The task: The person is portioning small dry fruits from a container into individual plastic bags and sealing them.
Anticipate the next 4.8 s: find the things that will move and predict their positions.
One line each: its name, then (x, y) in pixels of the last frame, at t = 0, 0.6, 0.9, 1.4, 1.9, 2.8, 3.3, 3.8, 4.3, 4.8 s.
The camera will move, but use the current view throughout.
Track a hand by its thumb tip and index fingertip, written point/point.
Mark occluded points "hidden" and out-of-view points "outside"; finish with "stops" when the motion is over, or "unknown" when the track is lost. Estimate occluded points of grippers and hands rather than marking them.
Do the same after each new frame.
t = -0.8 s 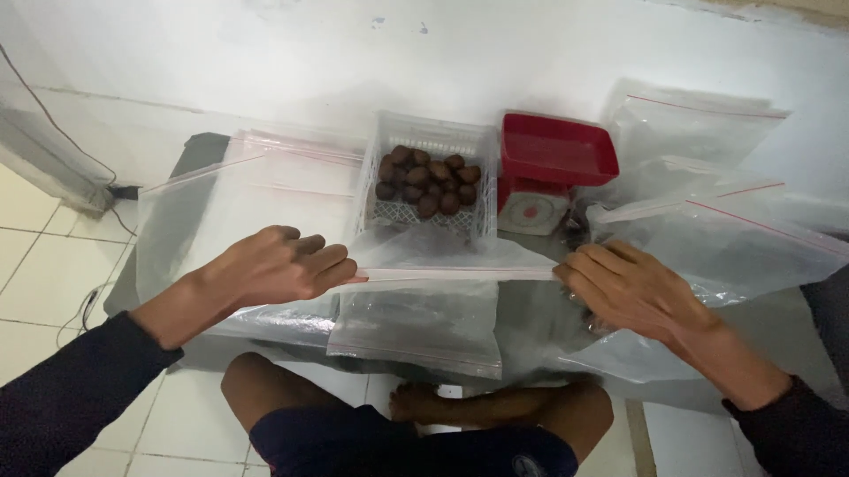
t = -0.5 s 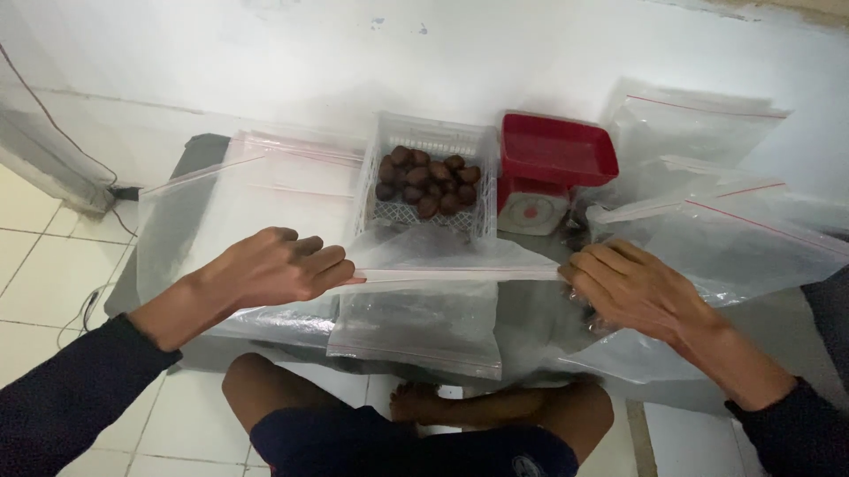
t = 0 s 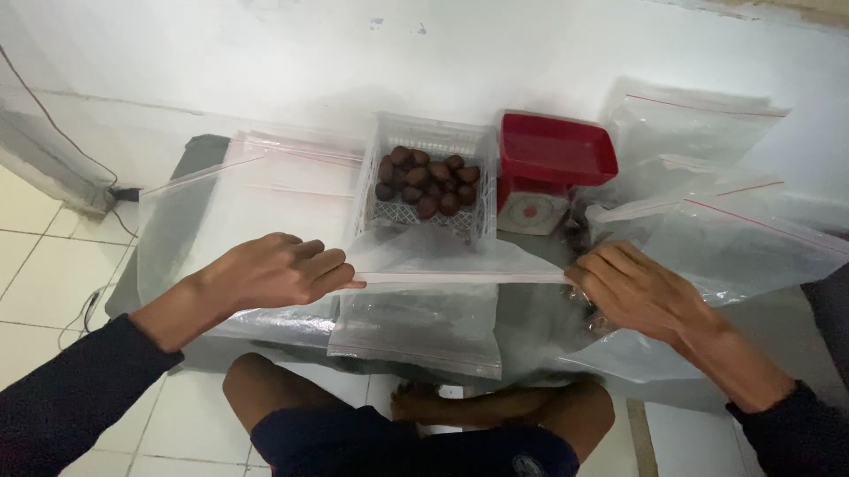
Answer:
clear plastic zip bag: (460, 270) (465, 255) (463, 241) (460, 239) (461, 255) (468, 287) (489, 255) (487, 256) stops
left hand: (354, 281)/(326, 275) (341, 254)/(337, 254) (343, 223)/(343, 236) (335, 207)/(336, 233) (358, 215)/(369, 240) (372, 234)/(378, 251) (390, 254)/(364, 264) (358, 288)/(353, 286) (338, 296)/(335, 304) (335, 285)/(324, 304)
right hand: (576, 281)/(581, 277) (579, 268)/(571, 265) (584, 247)/(579, 249) (576, 235)/(564, 246) (479, 238)/(508, 190) (380, 246)/(395, 263) (383, 265)/(383, 263) (390, 284)/(402, 290) (408, 290)/(407, 297) (401, 293)/(417, 295)

